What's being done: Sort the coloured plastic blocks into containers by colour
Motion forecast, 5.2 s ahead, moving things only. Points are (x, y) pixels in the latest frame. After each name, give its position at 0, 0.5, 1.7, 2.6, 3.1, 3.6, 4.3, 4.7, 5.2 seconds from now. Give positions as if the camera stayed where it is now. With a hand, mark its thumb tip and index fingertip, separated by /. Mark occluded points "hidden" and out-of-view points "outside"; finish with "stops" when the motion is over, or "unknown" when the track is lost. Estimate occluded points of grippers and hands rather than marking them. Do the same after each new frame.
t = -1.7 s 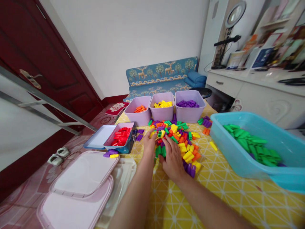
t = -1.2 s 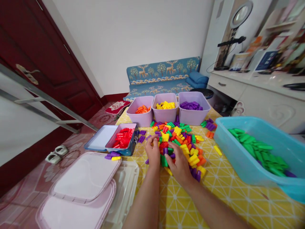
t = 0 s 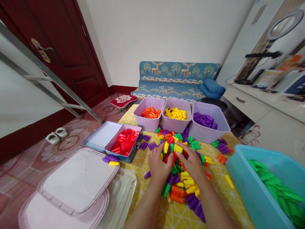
pile of mixed coloured blocks: (181, 169) (182, 181) stops
orange block: hidden hidden hidden (169, 137) (164, 144) hidden hidden hidden hidden
left hand: (170, 154)/(165, 145) (172, 155)/(171, 154) (162, 158)/(166, 152) (164, 154)/(165, 152) (165, 154)/(167, 151) unknown
right hand: (179, 152)/(177, 144) (180, 151)/(180, 148) (181, 150)/(181, 145) (174, 146)/(168, 141) (166, 147)/(165, 145) (166, 146)/(163, 142) (176, 157)/(172, 151) (174, 156)/(174, 154) (172, 157)/(170, 150)

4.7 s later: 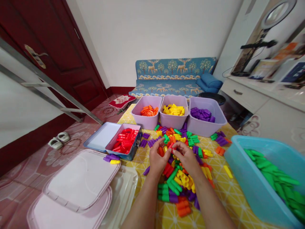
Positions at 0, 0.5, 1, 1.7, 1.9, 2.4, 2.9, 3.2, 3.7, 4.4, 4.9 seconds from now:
bunch of red blocks: (171, 147) (169, 150) (173, 148) (179, 144) (179, 144) (179, 145) (179, 145) (178, 145) (177, 147) (177, 151) (172, 150)
left hand: (169, 148)/(164, 139) (165, 146)/(167, 143) (167, 148)/(168, 148) (168, 154)/(167, 144) (166, 155)/(167, 145) (166, 153)/(164, 146) (168, 155)/(164, 148) (168, 156)/(167, 147) (168, 151)/(169, 147) (168, 153)/(170, 151) (171, 150)/(172, 147)
right hand: (173, 150)/(173, 148) (171, 151)/(169, 145) (175, 147)/(175, 146) (182, 143)/(184, 139) (183, 143)/(184, 139) (181, 144)/(183, 141) (181, 144)/(181, 141) (180, 144)/(181, 141) (181, 144)/(180, 142) (179, 145)/(177, 145) (175, 147)/(174, 144)

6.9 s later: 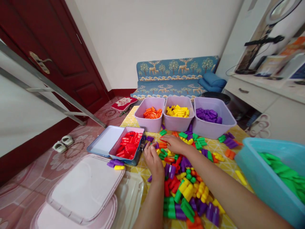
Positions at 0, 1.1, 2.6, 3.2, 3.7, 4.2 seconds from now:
pile of mixed coloured blocks: (183, 174) (185, 179) (189, 183) stops
bunch of red blocks: hidden hidden hidden (168, 153) (169, 152) (168, 146)
left hand: (151, 147)/(156, 143) (155, 146)/(161, 146) (162, 154)/(167, 147) (172, 157)/(168, 149) (169, 156)/(169, 148) (170, 149)/(168, 143)
right hand: (168, 145)/(161, 140) (172, 155)/(170, 147) (170, 194)/(171, 179) (188, 171)/(190, 171) (188, 154)/(187, 150) (187, 156)/(186, 150)

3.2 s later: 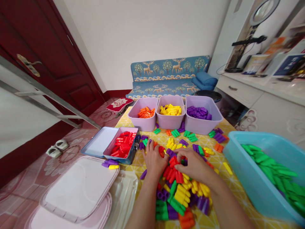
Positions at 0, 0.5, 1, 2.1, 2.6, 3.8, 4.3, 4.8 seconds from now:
bunch of red blocks: (162, 150) (162, 149) (160, 143) (154, 147) (157, 146) (167, 148) (162, 148) (126, 137)
left hand: (165, 154)/(161, 146) (162, 153)/(162, 146) (162, 146)/(161, 141) (153, 143)/(155, 141) (155, 143)/(156, 139) (172, 148)/(170, 142) (166, 147)/(161, 143) (137, 141)/(130, 132)
right hand: (179, 165)/(181, 165) (179, 150)/(179, 146) (178, 152)/(177, 147) (175, 155)/(174, 147) (168, 165)/(163, 157) (173, 149)/(174, 145) (169, 151)/(169, 146) (169, 152)/(168, 148)

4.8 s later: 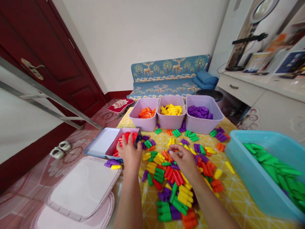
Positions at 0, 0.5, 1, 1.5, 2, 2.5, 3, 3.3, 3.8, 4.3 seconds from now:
red block: hidden hidden hidden hidden (166, 170) (166, 161) (173, 147) (173, 147) (170, 147) hidden
left hand: (138, 141)/(131, 132) (162, 172)/(167, 158) (157, 162)/(162, 155) (156, 152)/(159, 146) (161, 154)/(163, 148) (162, 147)/(158, 143) (164, 146)/(163, 140) (166, 147)/(166, 141) (167, 152)/(167, 148) unknown
right hand: (170, 151)/(168, 148) (187, 177)/(181, 169) (175, 168)/(167, 156) (170, 169)/(166, 169) (172, 170)/(169, 163) (172, 164)/(170, 165) (177, 148)/(179, 147) (176, 147)/(178, 147) (174, 148)/(173, 143) (153, 143)/(150, 131)

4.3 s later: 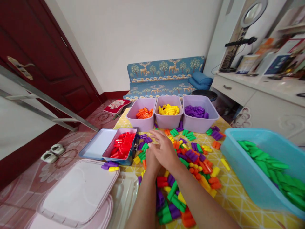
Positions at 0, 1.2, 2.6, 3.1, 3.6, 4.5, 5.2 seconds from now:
right hand: (152, 143)/(149, 131) (173, 148)/(170, 144) (172, 157)/(170, 156) (166, 152)/(164, 147) (164, 154)/(163, 149) (172, 154)/(170, 149) (184, 135)/(186, 132)

